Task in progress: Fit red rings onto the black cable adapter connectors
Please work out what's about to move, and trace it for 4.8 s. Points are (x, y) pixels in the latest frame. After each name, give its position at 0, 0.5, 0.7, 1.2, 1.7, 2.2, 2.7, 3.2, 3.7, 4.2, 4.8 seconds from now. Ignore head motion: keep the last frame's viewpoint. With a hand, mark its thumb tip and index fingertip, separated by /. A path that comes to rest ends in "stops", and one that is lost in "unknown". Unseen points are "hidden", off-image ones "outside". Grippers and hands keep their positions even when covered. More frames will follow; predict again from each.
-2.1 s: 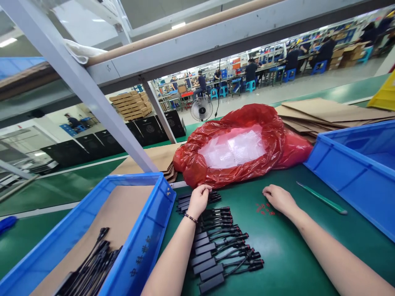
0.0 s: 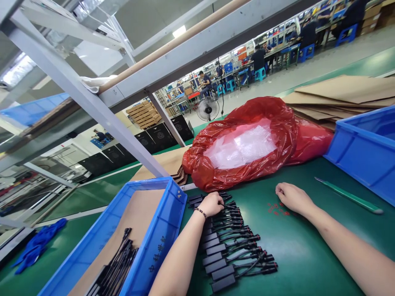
ID badge in clear holder with clip: hidden hidden hidden (288, 211) (288, 211) (292, 213) (311, 214) (368, 214) (370, 220) stops
black cable adapter: (213, 211) (216, 205) (217, 205) (220, 204) (219, 206) (217, 204) stops
left hand: (223, 208)/(223, 207) (231, 205)/(233, 193) (234, 198)/(236, 199) (232, 199)/(231, 195) (235, 199)/(231, 200) (234, 195)/(233, 197) (234, 195)/(234, 198) (233, 196)/(234, 199) (230, 197)/(232, 195) (230, 196)/(232, 193) (231, 195)/(228, 194)
right hand: (280, 192)/(279, 196) (277, 184)/(275, 184) (264, 184)/(264, 186) (234, 195)/(235, 198) (232, 197)/(234, 200) (277, 192)/(278, 194) (289, 187)/(298, 192) (333, 186)/(334, 188) (295, 211)/(291, 216) (285, 197)/(282, 202) (232, 194)/(232, 195)

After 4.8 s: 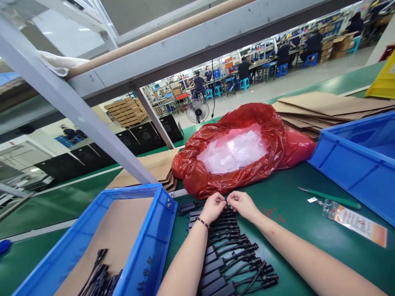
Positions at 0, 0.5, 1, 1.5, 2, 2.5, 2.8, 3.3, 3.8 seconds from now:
left hand: (227, 203)/(224, 201) (229, 203)/(225, 204) (211, 190)/(215, 189) (212, 203)/(214, 201) (225, 197)/(225, 198) (222, 197)/(222, 197) (225, 196)/(221, 199) (223, 195)/(223, 197) (219, 198)/(219, 197)
right hand: (228, 201)/(228, 202) (228, 202)/(230, 204) (244, 205)/(242, 211) (250, 215)/(247, 222) (231, 195)/(231, 199) (226, 195)/(226, 199) (225, 195)/(225, 199) (227, 192)/(227, 191) (222, 194)/(223, 197)

